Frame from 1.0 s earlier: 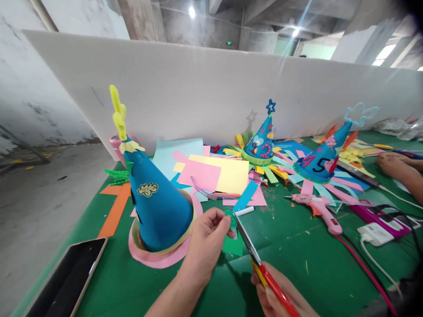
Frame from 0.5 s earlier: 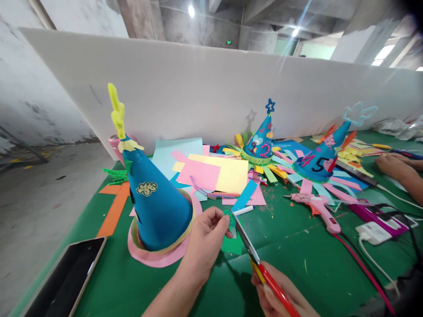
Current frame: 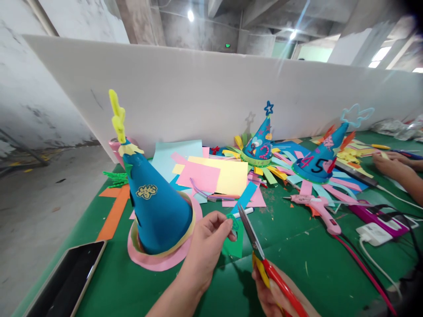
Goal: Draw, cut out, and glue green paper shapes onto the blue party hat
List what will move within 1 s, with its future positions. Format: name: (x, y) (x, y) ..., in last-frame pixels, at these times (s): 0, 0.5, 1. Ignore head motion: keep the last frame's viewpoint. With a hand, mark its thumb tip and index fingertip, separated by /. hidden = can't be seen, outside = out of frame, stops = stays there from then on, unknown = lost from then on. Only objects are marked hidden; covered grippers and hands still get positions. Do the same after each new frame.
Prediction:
right hand: (265, 277)/(251, 280) (266, 291)/(248, 292) (263, 273)/(248, 291)

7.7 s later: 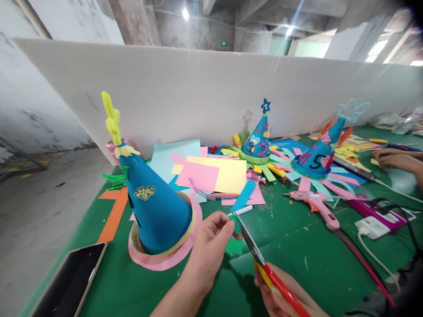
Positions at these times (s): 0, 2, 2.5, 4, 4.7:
small green paper cutout: (236, 225) (237, 225) (236, 225) (228, 221) (223, 218)
left hand: (236, 220)/(233, 231) (238, 219)/(235, 231) (236, 221)/(233, 233) (229, 216)/(228, 228) (224, 213)/(223, 224)
right hand: (271, 290)/(258, 290) (279, 291)/(258, 284) (280, 289)/(258, 292) (265, 287)/(248, 287) (262, 295)/(248, 297)

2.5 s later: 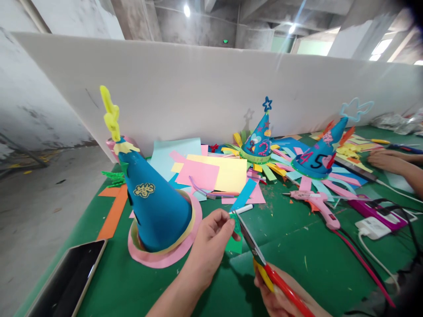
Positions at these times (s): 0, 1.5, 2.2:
small green paper cutout: (236, 224) (228, 219) (223, 216)
left hand: (236, 219)/(233, 231) (229, 214)/(228, 226) (224, 211)/(223, 222)
right hand: (280, 288)/(257, 290) (265, 286)/(247, 285) (261, 294)/(247, 295)

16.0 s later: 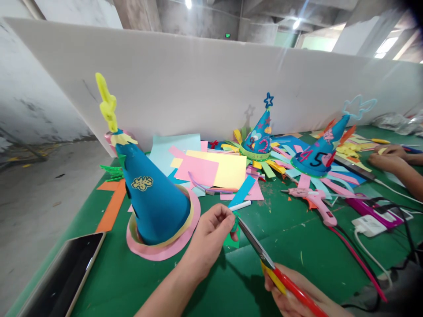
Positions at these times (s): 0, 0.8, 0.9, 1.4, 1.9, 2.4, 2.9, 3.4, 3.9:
red and yellow scissors: (272, 266) (283, 224) (278, 222) (271, 213) (276, 261) (285, 269) stops
small green paper cutout: (235, 225) (251, 245) (251, 248) (240, 223) (232, 215) (234, 222) stops
left hand: (237, 215)/(234, 226) (254, 240)/(247, 246) (255, 243)/(247, 248) (242, 223)/(239, 231) (232, 215)/(230, 221) (236, 225)/(232, 228) (236, 227)/(233, 230) stops
right hand: (281, 296)/(266, 293) (266, 248)/(267, 239) (261, 244)/(264, 236) (258, 236)/(257, 227) (296, 289)/(275, 290) (300, 292)/(285, 286) stops

